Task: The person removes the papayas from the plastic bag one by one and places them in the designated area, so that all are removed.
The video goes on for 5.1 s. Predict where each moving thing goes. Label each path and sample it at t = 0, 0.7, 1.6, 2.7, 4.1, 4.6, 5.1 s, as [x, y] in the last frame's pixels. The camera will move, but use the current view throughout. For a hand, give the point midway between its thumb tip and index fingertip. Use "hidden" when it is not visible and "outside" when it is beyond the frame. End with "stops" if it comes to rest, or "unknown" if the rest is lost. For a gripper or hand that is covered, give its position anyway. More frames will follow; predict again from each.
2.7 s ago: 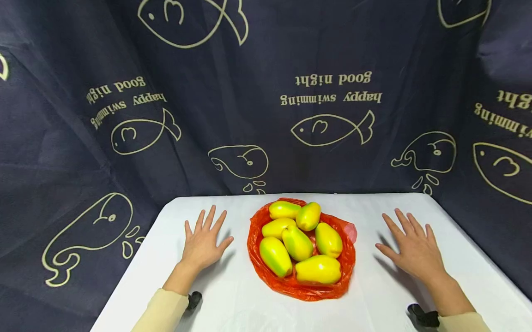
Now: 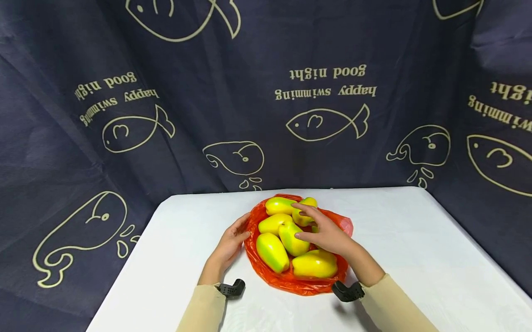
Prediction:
yellow-green papaya: [293, 238] [292, 238] [294, 236] [335, 203] [369, 212] stops
right hand: [294, 221] [284, 230] [287, 229] [339, 191] [374, 198] [373, 201] [371, 203]

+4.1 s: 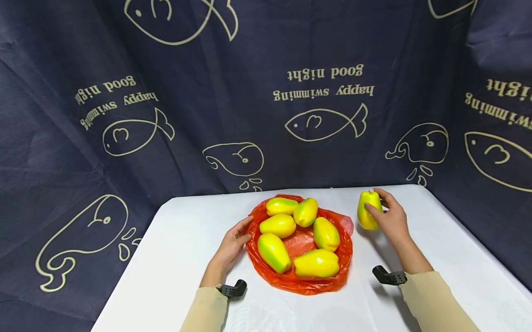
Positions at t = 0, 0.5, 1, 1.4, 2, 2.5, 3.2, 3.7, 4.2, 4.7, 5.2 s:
right hand: [374, 197] [373, 199] [371, 201] [371, 204] [370, 204] [370, 208] [371, 212] [372, 211] [373, 202] [355, 197] [339, 203]

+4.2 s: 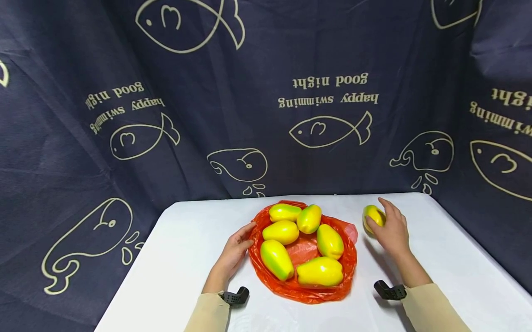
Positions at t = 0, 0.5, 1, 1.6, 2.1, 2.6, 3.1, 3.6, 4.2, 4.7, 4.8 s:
yellow-green papaya: [330, 242] [330, 242] [330, 242] [330, 242] [330, 242] [331, 241] [331, 242] [331, 242] [333, 240] [336, 235] [338, 234]
right hand: [377, 209] [360, 203] [344, 209] [331, 223] [330, 228] [328, 233] [328, 236] [328, 238] [332, 236] [338, 230] [339, 228]

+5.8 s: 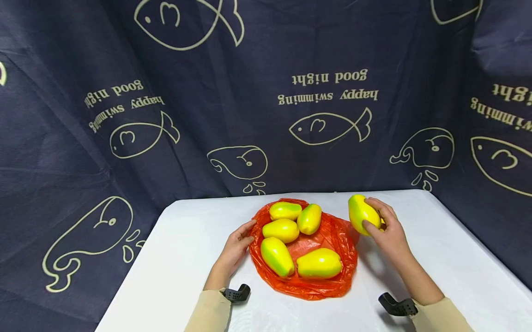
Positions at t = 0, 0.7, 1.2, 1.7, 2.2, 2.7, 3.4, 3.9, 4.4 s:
yellow-green papaya: [364, 215] [386, 211] [401, 211] [404, 217] stops
right hand: [367, 211] [392, 207] [408, 208] [412, 214] [410, 217] [410, 216] [411, 216] [407, 212] [399, 205]

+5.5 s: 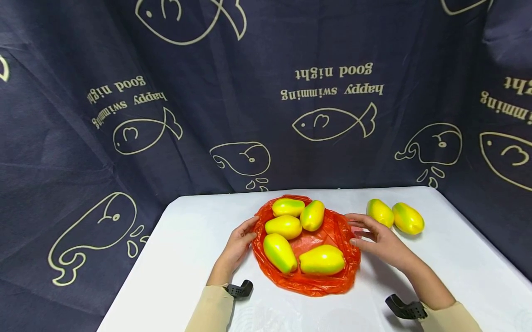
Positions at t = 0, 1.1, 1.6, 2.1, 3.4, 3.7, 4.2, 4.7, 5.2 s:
yellow-green papaya: [322, 260] [322, 261] [321, 261] hidden [328, 247] [332, 239] [345, 222] [367, 208] [390, 200]
right hand: [349, 229] [330, 259] [329, 259] unknown

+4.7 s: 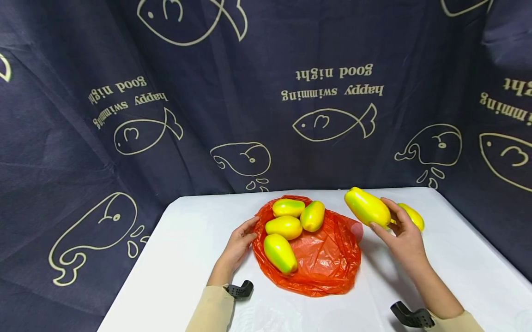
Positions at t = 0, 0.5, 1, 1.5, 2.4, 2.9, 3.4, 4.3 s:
yellow-green papaya: [367, 208] [390, 201] [411, 202] [427, 204] [442, 217] [440, 222] stops
right hand: [379, 213] [401, 207] [423, 207] [439, 209] [455, 220] [455, 226] [452, 229] [447, 227]

